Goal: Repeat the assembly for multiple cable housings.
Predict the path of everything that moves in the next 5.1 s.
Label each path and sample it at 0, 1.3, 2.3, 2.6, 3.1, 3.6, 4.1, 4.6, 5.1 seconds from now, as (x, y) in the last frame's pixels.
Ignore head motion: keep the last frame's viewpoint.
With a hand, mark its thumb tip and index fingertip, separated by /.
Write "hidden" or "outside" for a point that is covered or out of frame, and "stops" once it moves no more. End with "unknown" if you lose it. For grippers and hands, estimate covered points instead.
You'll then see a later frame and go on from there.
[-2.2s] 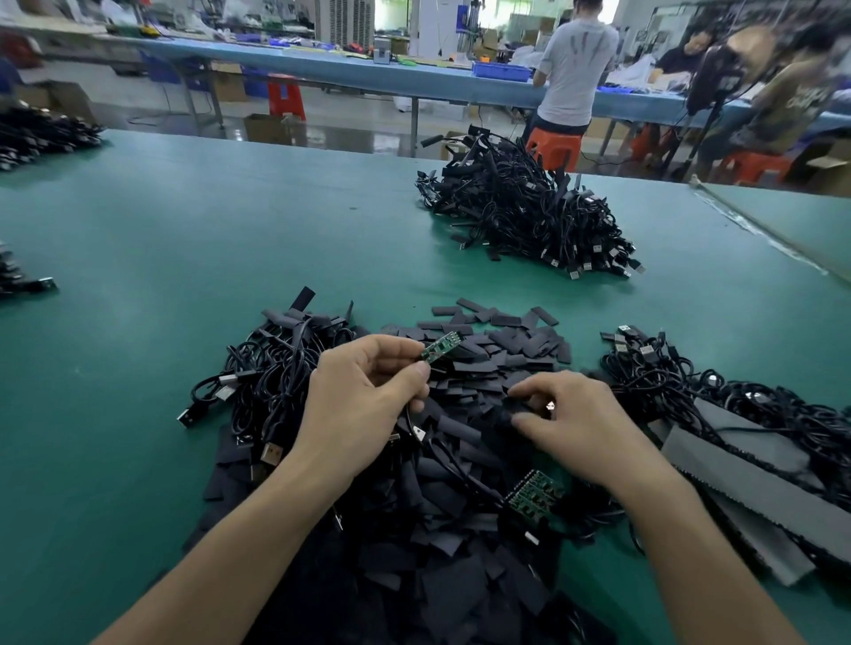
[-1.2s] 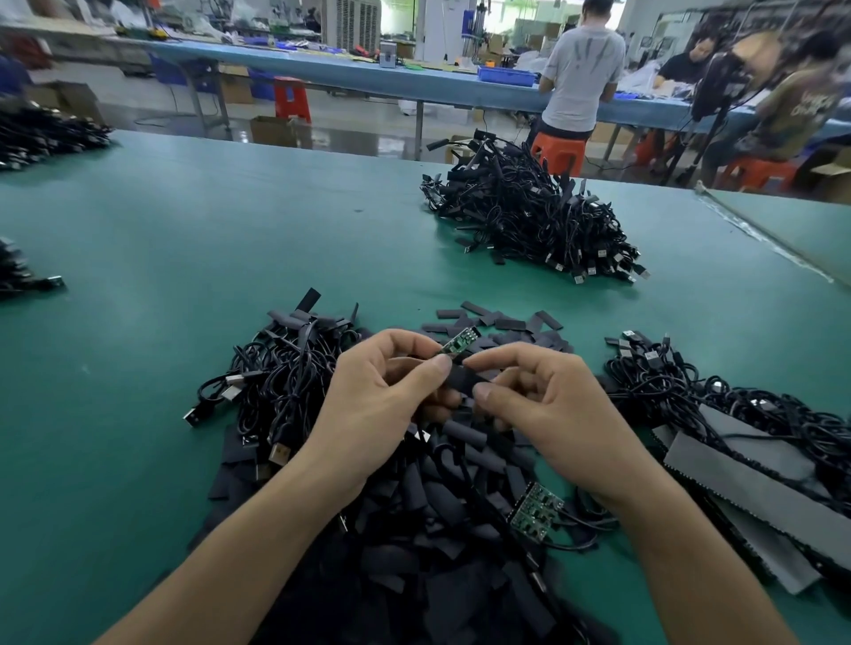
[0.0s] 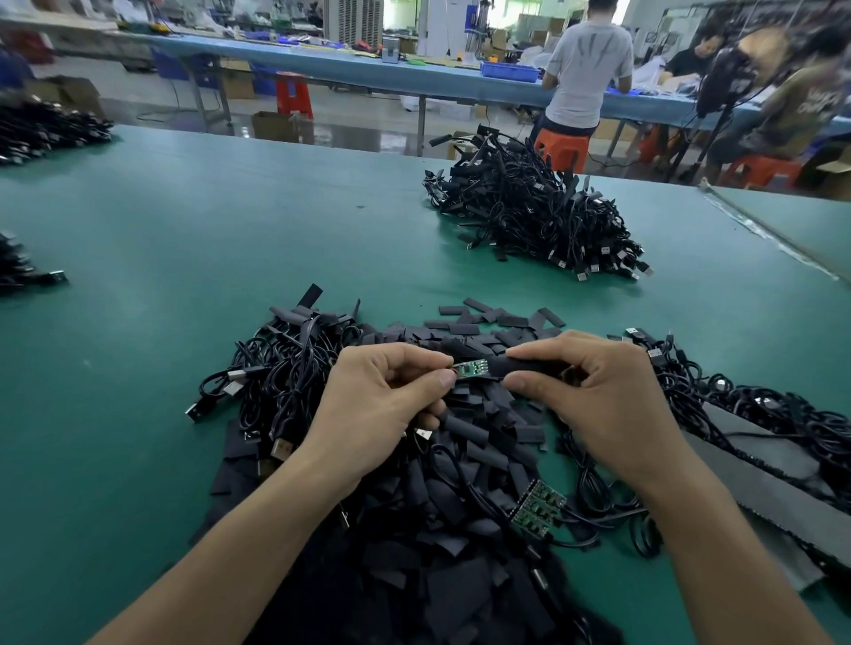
black USB cable with green circuit board: (471, 368) (474, 396) (456, 396) (456, 399) (454, 393) (457, 397) (455, 400) (446, 373) (448, 373)
black sleeve housing: (516, 367) (519, 388) (490, 394) (491, 397) (488, 394) (490, 400) (484, 401) (472, 358) (466, 359)
left hand: (449, 378)/(455, 369) (452, 400)/(460, 400) (450, 403)/(444, 383) (454, 410)/(450, 395) (460, 416)/(443, 385) (457, 415)/(439, 380) (454, 415)/(434, 385) (452, 388)/(439, 376) (451, 381)/(425, 365)
right hand: (506, 384)/(501, 352) (501, 404)/(496, 378) (476, 404)/(467, 376) (481, 404)/(471, 383) (479, 398)/(470, 376) (474, 411)/(463, 377) (465, 406)/(458, 379) (475, 368)/(492, 340) (475, 364)/(482, 335)

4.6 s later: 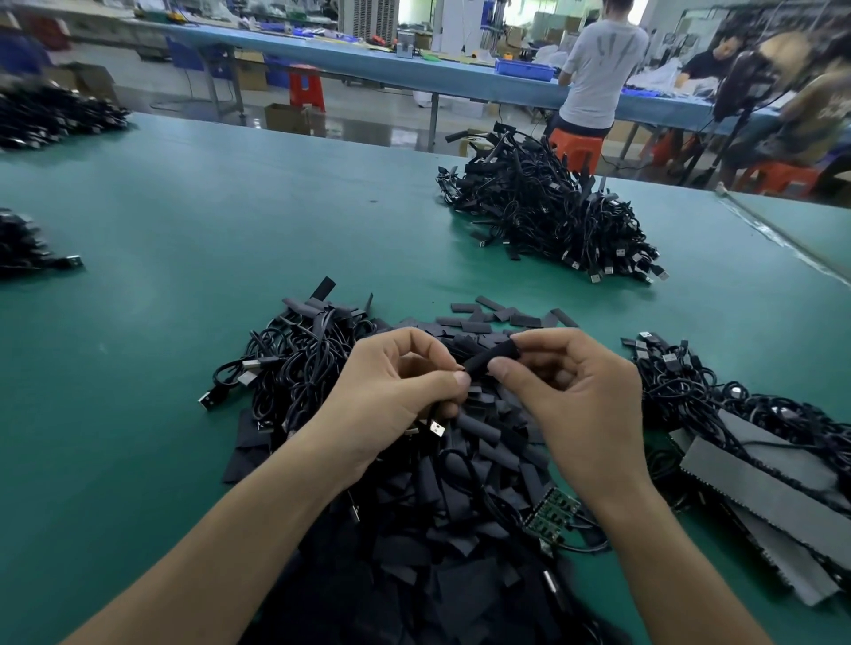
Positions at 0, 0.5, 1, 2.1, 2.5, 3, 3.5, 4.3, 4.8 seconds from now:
black sleeve housing: (489, 358) (482, 358) (471, 359) hidden hidden hidden hidden hidden hidden
black USB cable with green circuit board: (541, 512) (541, 512) (541, 512) (532, 369) (502, 364) (485, 352) (420, 285) (441, 348) (439, 341)
black USB cable with green circuit board: (552, 517) (552, 517) (552, 517) (546, 369) (514, 365) (510, 381) (542, 457) hidden hidden
black USB cable with green circuit board: (562, 523) (562, 523) (562, 523) (563, 370) (543, 378) (516, 387) (549, 460) hidden hidden
left hand: (467, 386)/(456, 374) (467, 380)/(441, 362) (457, 378)/(436, 360) (453, 342)/(439, 342) (518, 392)/(496, 385) (506, 382)/(493, 385) (405, 285)/(419, 271) (424, 351)/(444, 327) (430, 352)/(451, 334)
right hand: (492, 368)/(511, 340) (492, 364)/(499, 335) (484, 364)/(486, 339) (514, 407)/(523, 386) (524, 363)/(522, 370) (507, 352)/(498, 373) (528, 425)/(543, 445) (518, 391)/(522, 393) (529, 386)/(529, 359)

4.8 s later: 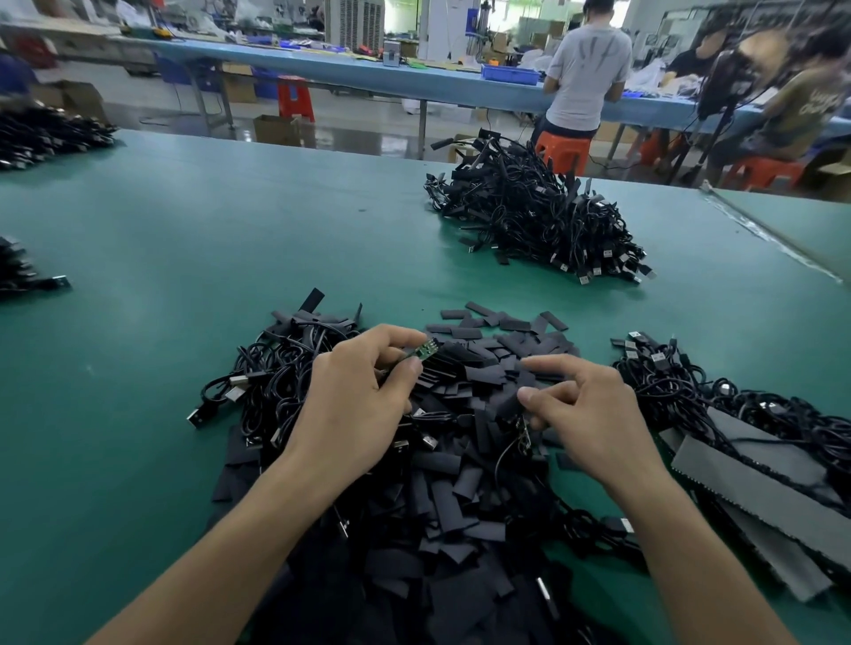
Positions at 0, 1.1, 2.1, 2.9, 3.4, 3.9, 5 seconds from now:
black USB cable with green circuit board: (424, 350) (455, 361) (442, 361) (446, 360) (453, 364) (465, 377) (457, 391)
black sleeve housing: hidden hidden (509, 404) (480, 388) (501, 375) (505, 381) (497, 393)
left hand: (417, 361)/(435, 342) (458, 376)/(454, 360) (443, 373)/(448, 358) (447, 373)/(440, 358) (442, 372)/(450, 358) (453, 377)/(467, 366) (475, 413)/(460, 373)
right hand: (517, 391)/(516, 364) (465, 391)/(469, 351) (496, 412)/(507, 408) (448, 406)/(451, 369) (479, 391)/(480, 358) (485, 397)/(486, 370) (479, 412)/(478, 380)

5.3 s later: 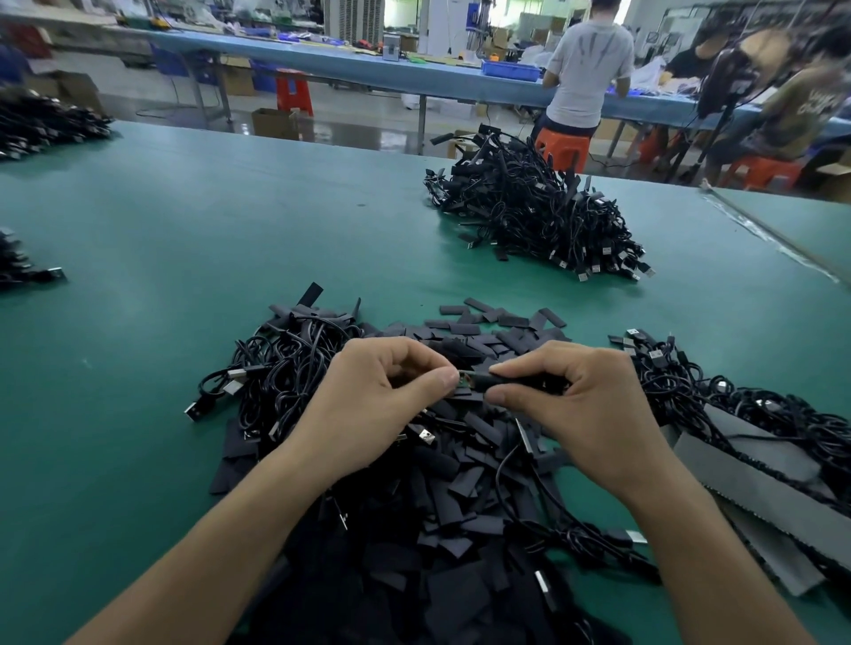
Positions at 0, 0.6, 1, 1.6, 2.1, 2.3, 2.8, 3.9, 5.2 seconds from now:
black USB cable with green circuit board: (465, 379) (454, 377) (454, 377) (452, 379) (450, 367) (443, 365) (455, 351) hidden hidden
black sleeve housing: (503, 382) (484, 378) (486, 381) (484, 382) (475, 355) (466, 353) (487, 337) hidden hidden
black USB cable with green circuit board: (524, 436) (524, 436) (524, 436) (524, 436) (524, 436) (524, 436) (524, 436) (504, 377) (358, 290)
black USB cable with green circuit board: hidden hidden hidden hidden hidden hidden hidden (517, 372) (654, 296)
left hand: (461, 373)/(459, 369) (455, 388)/(450, 368) (447, 386)/(453, 371) (446, 386)/(442, 365) (449, 374)/(436, 359) (442, 369)/(429, 360) (464, 378)/(454, 355) (473, 365)/(451, 366) (321, 261)/(341, 283)
right hand: (486, 400)/(488, 369) (479, 385)/(476, 358) (476, 388)/(475, 358) (472, 390)/(470, 357) (475, 364)/(496, 333) (472, 359)/(484, 328) (504, 337)/(514, 335) (514, 385)/(514, 380) (643, 286)/(643, 293)

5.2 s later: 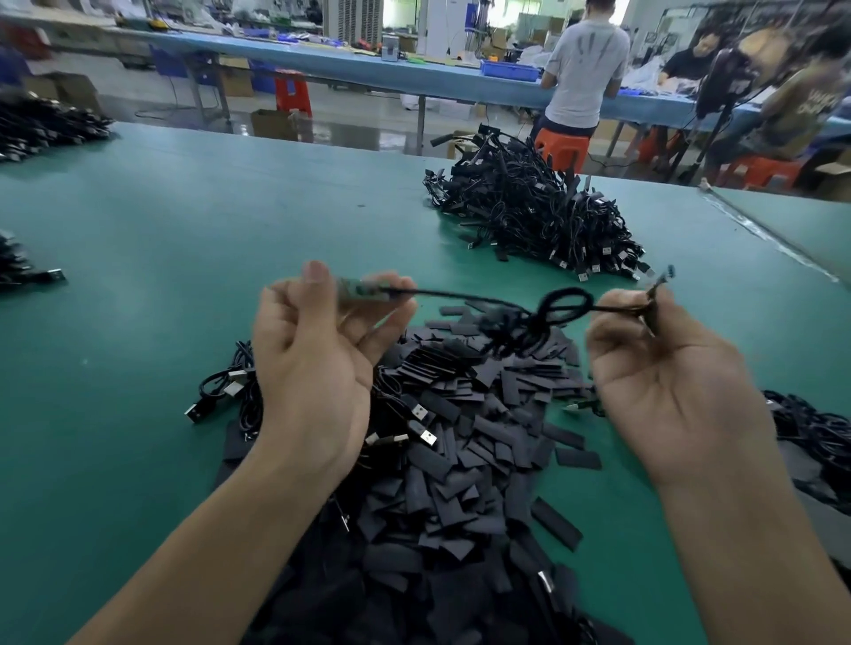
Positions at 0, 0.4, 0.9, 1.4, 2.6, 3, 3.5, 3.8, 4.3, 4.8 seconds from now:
black USB cable with green circuit board: (359, 290) (429, 366) (462, 417) hidden (374, 331) (376, 325) (379, 315) (390, 345) (391, 283) (446, 347)
black USB cable with green circuit board: (656, 295) (613, 295) (597, 312) (500, 356) (494, 460) stops
left hand: (322, 261)/(342, 284) (492, 378)/(458, 335) (517, 403)/(457, 432) (440, 322)/(425, 382) (410, 330)/(414, 267) (395, 299)/(409, 275) (460, 345)/(378, 236) (412, 306)/(415, 279) (386, 303)/(404, 236) (431, 342)/(451, 344)
right hand: (644, 285)/(645, 293) (617, 288)/(622, 290) (595, 306)/(601, 312) (515, 357)/(517, 358) (544, 410)/(526, 390) (523, 397)/(535, 410) (529, 381)/(507, 360) (510, 402)/(508, 377) (494, 419)/(493, 410) (507, 390)/(508, 364)

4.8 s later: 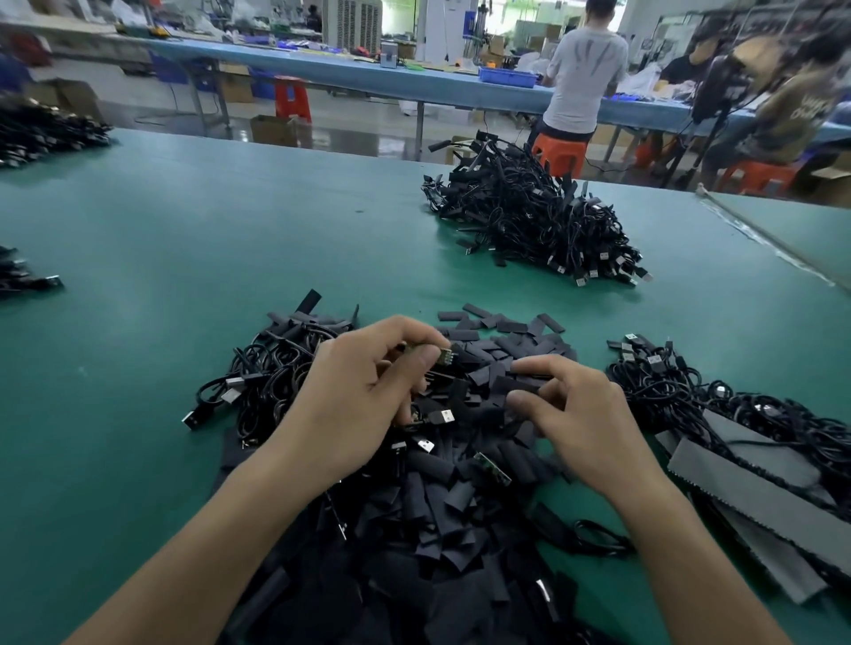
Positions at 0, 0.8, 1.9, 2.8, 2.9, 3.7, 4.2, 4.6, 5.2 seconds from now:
black USB cable with green circuit board: (443, 355) (422, 347) (414, 336) (455, 379) (454, 380) (459, 393) (456, 384) (458, 379) (457, 386)
black sleeve housing: hidden (499, 410) (507, 359) (512, 378) (511, 381) (514, 393) (507, 388) (509, 382) (497, 391)
left hand: (428, 350)/(448, 351) (405, 341)/(424, 343) (414, 365)/(398, 370) (463, 392)/(432, 373) (464, 393)/(433, 373) (477, 413)/(447, 381) (462, 404)/(452, 379) (440, 381)/(452, 369) (448, 394)/(447, 373)
right hand: (505, 397)/(506, 371) (488, 420)/(489, 417) (489, 371)/(485, 339) (495, 398)/(489, 358) (494, 403)/(489, 359) (486, 408)/(480, 374) (477, 403)/(473, 362) (486, 396)/(491, 365) (470, 396)/(472, 371)

